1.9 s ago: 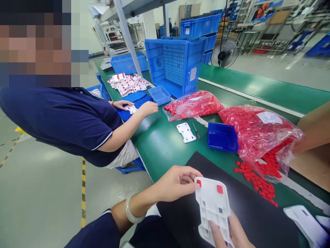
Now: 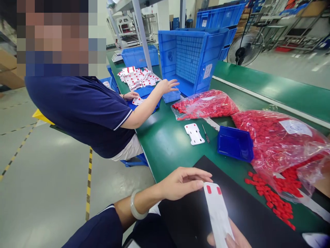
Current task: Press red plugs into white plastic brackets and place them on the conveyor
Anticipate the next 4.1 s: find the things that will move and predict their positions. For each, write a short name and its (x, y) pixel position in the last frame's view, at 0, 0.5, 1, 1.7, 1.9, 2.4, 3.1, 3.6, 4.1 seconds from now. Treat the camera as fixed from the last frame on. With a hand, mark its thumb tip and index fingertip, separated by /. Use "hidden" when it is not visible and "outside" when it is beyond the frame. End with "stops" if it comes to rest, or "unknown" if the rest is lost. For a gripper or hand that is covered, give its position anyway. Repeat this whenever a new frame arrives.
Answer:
white plastic bracket: (219, 215) (219, 218) (219, 223) (219, 211) (217, 210) (219, 211) (220, 211) (217, 207) (220, 222)
black cloth mat: (227, 210) (227, 210) (227, 210) (237, 232) (235, 236) (220, 189) (237, 216) (240, 223) (237, 238)
left hand: (205, 184)/(214, 181) (208, 180)/(204, 187) (203, 182)/(199, 190) (199, 196)/(207, 198) (193, 184)/(200, 183) (201, 203)/(208, 192) (197, 199)/(202, 201) (184, 182)/(189, 181) (207, 190)/(198, 201)

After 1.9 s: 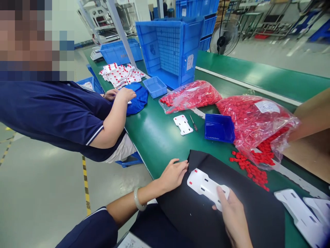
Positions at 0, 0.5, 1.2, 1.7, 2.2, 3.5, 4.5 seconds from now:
white plastic bracket: (208, 188) (209, 189) (211, 190) (208, 186) (210, 197) (214, 188) (191, 207)
black cloth mat: (219, 203) (209, 168) (221, 195) (220, 196) (211, 192) stops
left hand: (186, 169)/(192, 168) (194, 185)/(199, 175) (189, 181)/(194, 182) (177, 169)/(181, 167) (196, 172)/(189, 182) (177, 172)/(179, 162) (186, 179)/(215, 204)

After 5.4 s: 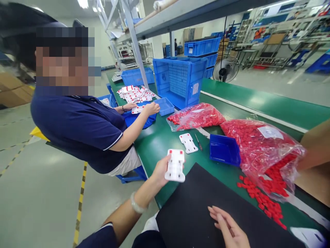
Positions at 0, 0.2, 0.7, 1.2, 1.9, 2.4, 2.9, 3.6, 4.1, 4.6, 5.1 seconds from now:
white plastic bracket: (175, 165) (174, 149) (175, 146) stops
white plastic bracket: (306, 238) (306, 238) (306, 238) outside outside hidden hidden (197, 199) stops
small red plug: hidden hidden hidden hidden hidden hidden hidden hidden (210, 191) (199, 198) (195, 196)
left hand: (173, 154)/(182, 157) (172, 139)/(175, 140) (191, 199)/(192, 179) (190, 196)/(193, 177) (196, 209)/(199, 191) (197, 220)/(203, 206) (209, 229)/(222, 238) (193, 188)/(200, 184) (194, 190)/(201, 194) (200, 200)/(198, 199) (195, 198)/(195, 197)

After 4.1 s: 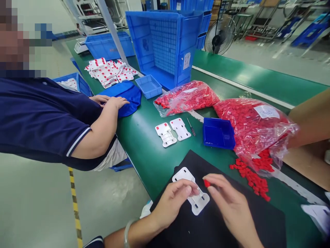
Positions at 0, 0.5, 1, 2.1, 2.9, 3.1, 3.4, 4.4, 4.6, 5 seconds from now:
white plastic bracket: (191, 191) (191, 191) (191, 191) (190, 186) (183, 177) (187, 180) (189, 186) (190, 186) (188, 187) (185, 189)
small red plug: (207, 183) (196, 196) (192, 192) (216, 137) (215, 142) (195, 169) (190, 176) (188, 182) (188, 182) (182, 179)
left hand: (190, 186)/(197, 188) (198, 198)/(195, 196) (192, 195)/(191, 193) (180, 180)/(180, 176) (180, 169)/(180, 168) (184, 173)/(187, 171) (187, 180)/(192, 172) (186, 184)/(190, 179) (186, 185)/(190, 182) (180, 181)/(186, 179)
right hand: (212, 185)/(207, 179) (201, 206)/(196, 196) (196, 198)/(193, 194) (214, 136)/(217, 137) (214, 144)/(216, 144) (198, 174)/(198, 171) (193, 181)/(192, 177) (193, 185)/(191, 182) (192, 183)/(189, 180) (185, 181)/(182, 182)

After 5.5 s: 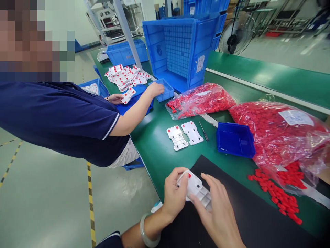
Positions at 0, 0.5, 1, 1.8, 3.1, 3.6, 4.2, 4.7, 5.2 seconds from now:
white plastic bracket: (196, 189) (213, 219) (216, 223) (222, 206) (220, 210) (218, 205) (217, 200) stops
small red plug: (189, 176) (195, 189) (201, 193) hidden (208, 188) (207, 182) (208, 178) (210, 180) (211, 182)
black cloth mat: (229, 210) (229, 210) (229, 210) (235, 222) (242, 234) (242, 234) (237, 215) (235, 218) (237, 226)
left hand: (189, 174)/(191, 174) (194, 177)/(199, 188) (202, 183)/(199, 197) (209, 199)/(212, 202) (205, 181)/(205, 190) (203, 169)/(201, 168) (204, 166)/(204, 165) (201, 184)/(205, 188) (208, 191)/(215, 190)
right hand: (193, 194)/(197, 178) (219, 228)/(198, 212) unknown

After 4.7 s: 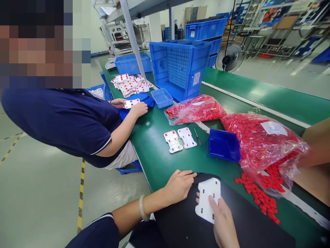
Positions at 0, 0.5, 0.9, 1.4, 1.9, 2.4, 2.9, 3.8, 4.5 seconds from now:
white plastic bracket: (208, 200) (208, 198) (209, 205) (206, 211) (185, 190) (186, 200) (185, 206) (186, 205) (194, 188)
small red plug: (200, 179) (201, 181) (202, 182) (195, 185) (196, 172) (201, 185) (201, 191) (202, 186) (208, 191)
black cloth mat: (219, 212) (221, 220) (219, 211) stops
left hand: (192, 184)/(196, 188) (198, 190)/(205, 190) (189, 175)/(189, 173) (197, 178)/(193, 188) (183, 169)/(202, 180) (191, 185)/(199, 207) (191, 188)/(200, 217) (183, 175)/(207, 210) (204, 172)/(202, 165)
right hand: (208, 194)/(204, 190) (207, 192)/(206, 193) (210, 202)/(205, 195) (208, 205)/(203, 199) (208, 192)/(206, 181) (201, 189)/(199, 181) (199, 191)/(198, 191) (210, 187)/(206, 184) (238, 179)/(237, 175)

